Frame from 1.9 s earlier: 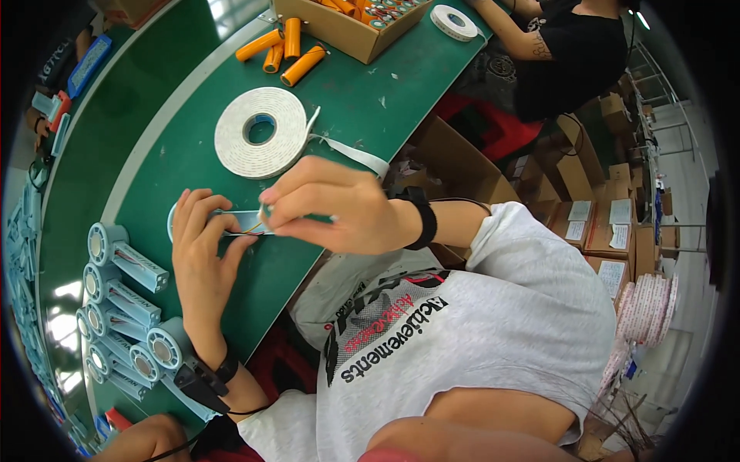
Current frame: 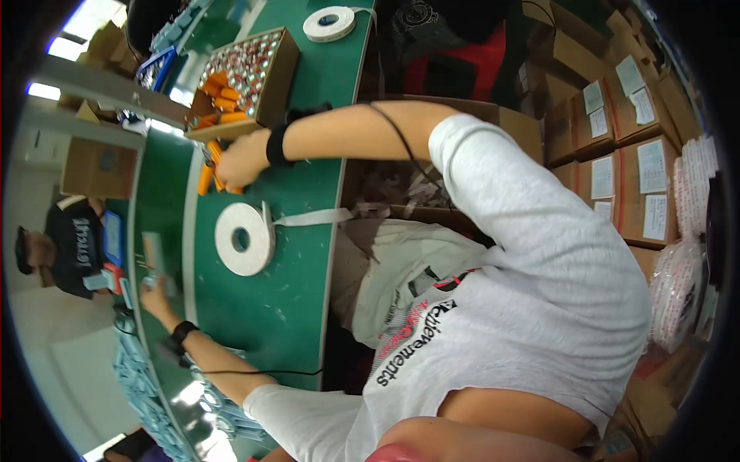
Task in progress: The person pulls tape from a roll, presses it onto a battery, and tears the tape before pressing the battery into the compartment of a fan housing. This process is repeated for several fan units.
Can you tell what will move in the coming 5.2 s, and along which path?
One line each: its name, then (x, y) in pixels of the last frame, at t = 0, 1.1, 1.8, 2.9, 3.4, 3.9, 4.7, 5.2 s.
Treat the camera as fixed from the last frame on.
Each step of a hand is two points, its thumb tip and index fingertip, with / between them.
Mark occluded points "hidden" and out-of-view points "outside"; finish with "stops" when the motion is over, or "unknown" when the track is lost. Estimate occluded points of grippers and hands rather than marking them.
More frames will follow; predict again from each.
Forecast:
white foam tape roll: (244, 239) (244, 239) (215, 271) (247, 281) (265, 268) stops
light blue fan housing: (154, 271) (167, 207) (167, 207) (167, 207) (167, 207) (167, 207) (167, 207) hidden
light blue fan housing: (207, 351) (207, 351) (207, 351) (207, 351) (207, 351) (218, 362) (279, 343) (275, 337)
orange battery: (149, 254) (176, 179) (176, 179) (176, 179) hidden hidden hidden hidden
orange battery: (232, 182) (307, 219) (360, 228) (227, 234) (342, 192) (300, 357) (252, 403) (255, 373)
left hand: (161, 278)/(145, 278) (288, 232)/(279, 217) (212, 269)/(184, 251) (233, 295)/(199, 273) (227, 304)/(181, 297) (203, 357)/(185, 352) (278, 362)/(251, 346) (277, 346)/(271, 339)
right hand: (238, 188)/(240, 177) (324, 227)/(323, 214) (365, 238)/(363, 228) (218, 238)/(217, 244) (323, 127)/(290, 100) (303, 308)/(273, 283) (300, 366)/(279, 359) (285, 353)/(268, 351)

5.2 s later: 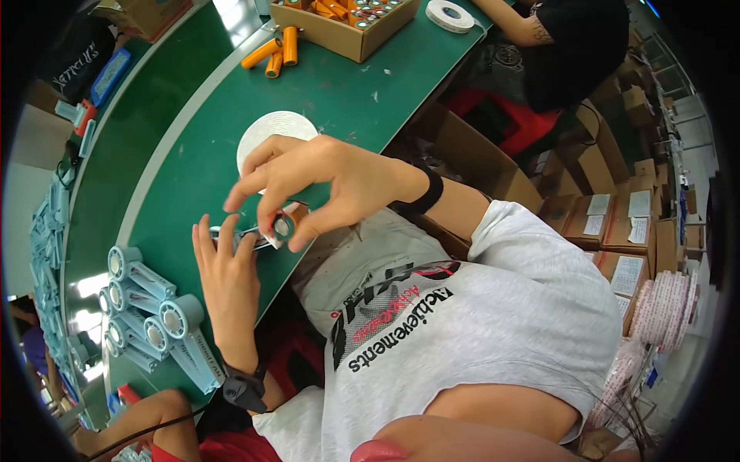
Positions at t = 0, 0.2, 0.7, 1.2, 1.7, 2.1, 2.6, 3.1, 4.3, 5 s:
light blue fan housing: (245, 240) (253, 239) (258, 238) (253, 242) (261, 242) (261, 240) (256, 234) (255, 242) (255, 226) (172, 78)
orange battery: (289, 219) (282, 220) (270, 236) (247, 257) (280, 259) (272, 238) (271, 238) (271, 237) (309, 192) (206, 40)
left hand: (248, 249)/(247, 235) (254, 252)/(254, 242) (244, 234)/(240, 230) (225, 230)/(224, 232) (228, 229)/(225, 233) (230, 225)/(228, 229) (235, 220)/(233, 224) (226, 224)/(225, 227) (243, 239)/(216, 190) (207, 91)/(176, 72)
right hand: (295, 241)/(279, 223) (297, 238)/(288, 224) (309, 256)/(298, 259) (288, 247)/(271, 255) (319, 253)/(315, 255) (284, 248)/(269, 251) (285, 251)/(270, 248) (300, 253)/(290, 246) (286, 227)/(253, 212) (327, 56)/(324, 44)

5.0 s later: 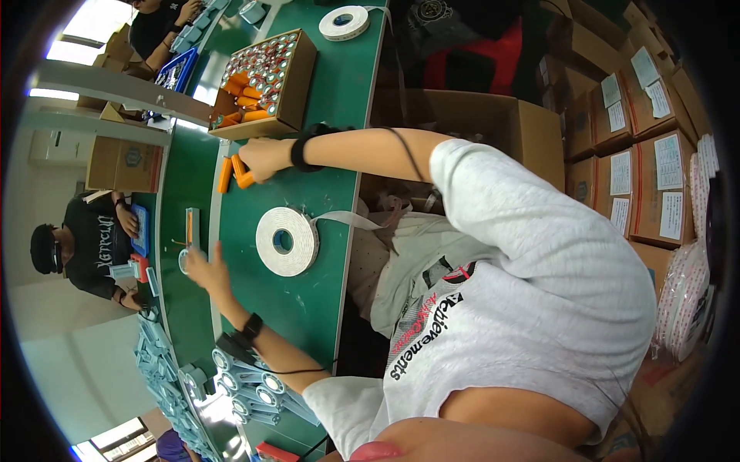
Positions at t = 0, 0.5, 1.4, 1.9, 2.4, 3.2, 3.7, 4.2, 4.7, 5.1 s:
white foam tape roll: (287, 241) (270, 247) (252, 281) (260, 274) (283, 253) (297, 222) stops
light blue fan housing: (191, 246) (199, 192) stops
light blue fan housing: (284, 392) (284, 392) (284, 392) (284, 392) (284, 392) (287, 379) (292, 341) (286, 327) (289, 318) (284, 324)
orange battery: (190, 226) (197, 199) (197, 199) (197, 199) (197, 199) hidden hidden hidden hidden hidden
orange battery: (247, 178) (330, 197) (324, 199) (259, 239) (292, 194) (314, 189) (311, 289) (301, 310) (310, 302) (309, 303)
left hand: (217, 243)/(190, 243) (257, 246)/(237, 226) (236, 285)/(210, 276) (248, 279)/(217, 266) (275, 266)/(238, 252) (287, 381)/(266, 363) (295, 344)/(279, 332) (293, 336)/(282, 332) (285, 322)/(280, 325) (271, 328)/(271, 328)
right hand: (266, 178)/(259, 169) (322, 223)/(323, 212) (296, 197)/(297, 211) (250, 257)/(252, 249) (270, 178)/(262, 190) (308, 215)/(292, 202) (292, 314)/(272, 307) (285, 331)/(272, 332) (302, 318)/(293, 322) (299, 326)/(283, 331)

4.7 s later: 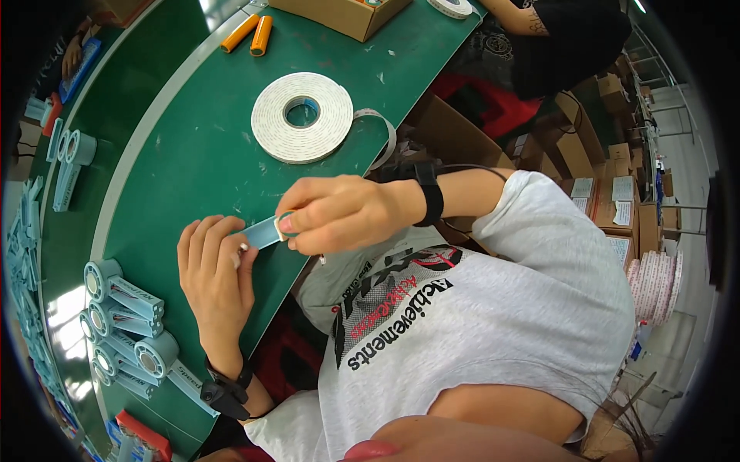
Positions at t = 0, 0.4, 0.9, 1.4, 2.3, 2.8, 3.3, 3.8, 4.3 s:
light blue fan housing: (252, 238) (233, 250) (233, 258) (248, 239) (237, 257) (218, 16) outside outside outside
pair of light blue fan housings: (72, 162) (72, 162) (72, 162) (72, 162) (72, 162) (72, 162) (139, 14) (122, 183) (142, 202)
orange battery: (289, 225) (286, 226) (282, 227) (278, 228) (268, 240) (308, 45) hidden hidden hidden
orange battery: (261, 35) (261, 35) (261, 35) (261, 35) (261, 35) (261, 35) (261, 35) (236, 35) (316, 12)
left hand: (250, 243)/(240, 245) (217, 246)/(216, 246) (219, 248)/(216, 248) (228, 233)/(224, 233) (232, 259)/(222, 248) (192, 59)/outside (148, 35)/(112, 48) (151, 197)/(116, 232) (321, 96)/(307, 56)
right hand: (309, 242)/(300, 242) (277, 257)/(250, 258) (283, 258)/(252, 258) (281, 235)/(245, 238) (275, 256)/(242, 243) (278, 30)/(267, 55) outside (258, 22)/(265, 14) (363, 20)/(351, 2)

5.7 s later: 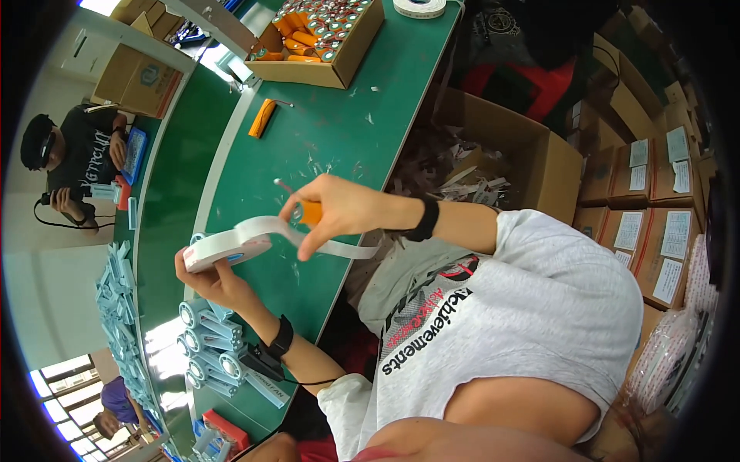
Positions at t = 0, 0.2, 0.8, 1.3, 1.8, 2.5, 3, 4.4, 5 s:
white foam tape roll: (228, 248) (203, 264) (266, 231) (290, 196) (331, 171) (291, 148) (297, 146) stops
light blue fan housing: hidden hidden hidden hidden hidden hidden hidden (266, 227) (315, 221)
orange battery: (309, 213) (338, 203) (281, 174) (300, 126) (348, 100) (433, 36) (559, 71) (448, 109) (384, 212)
left hand: (207, 258)/(177, 256) (199, 268)/(173, 266) (250, 239)/(219, 209) (281, 201)/(256, 157) (314, 183)/(325, 128) (301, 136)/(267, 108) (447, 214)/(436, 187) (343, 286)/(313, 256) (301, 223)/(273, 211)
right hand: (308, 245)/(311, 234) (326, 226)/(331, 215) (273, 177)/(271, 169) (300, 87)/(283, 103) (341, 77)/(322, 75) (521, 5)/outside (636, 62)/(643, 44) (431, 123)/(402, 105) (382, 208)/(368, 192)

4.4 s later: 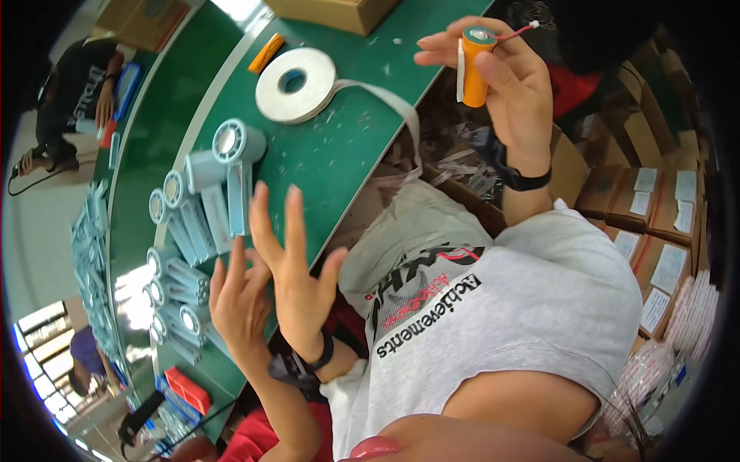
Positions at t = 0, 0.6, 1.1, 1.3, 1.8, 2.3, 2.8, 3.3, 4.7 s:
light blue fan housing: (238, 165) (299, 168) (297, 165) (295, 166) (279, 168) (284, 168) (283, 161) (178, 25) (202, 20)
pair of light blue fan housings: hidden hidden (121, 156) (121, 156) (121, 156) (121, 156) (121, 156) (145, 86) (223, 325)
orange battery: (475, 68) (399, 160) (320, 169) (325, 162) (313, 164) (303, 165) (308, 148) hidden hidden
left hand: (324, 249)/(292, 207) (282, 168)/(251, 151) (296, 181)/(293, 167) (291, 177)/(288, 168) (268, 159)/(263, 156) (270, 157)/(267, 154) (268, 181)/(253, 123) (152, 105)/(118, 103) (256, 339)/(219, 352)
right hand: (482, 55)/(444, 29) (390, 156)/(376, 133) (335, 178)/(322, 176) (340, 174)/(322, 173) (316, 173)/(280, 176) (331, 192)/(297, 164) (336, 174)/(289, 124) (187, 26)/(191, 14) (324, 40)/(320, 26)

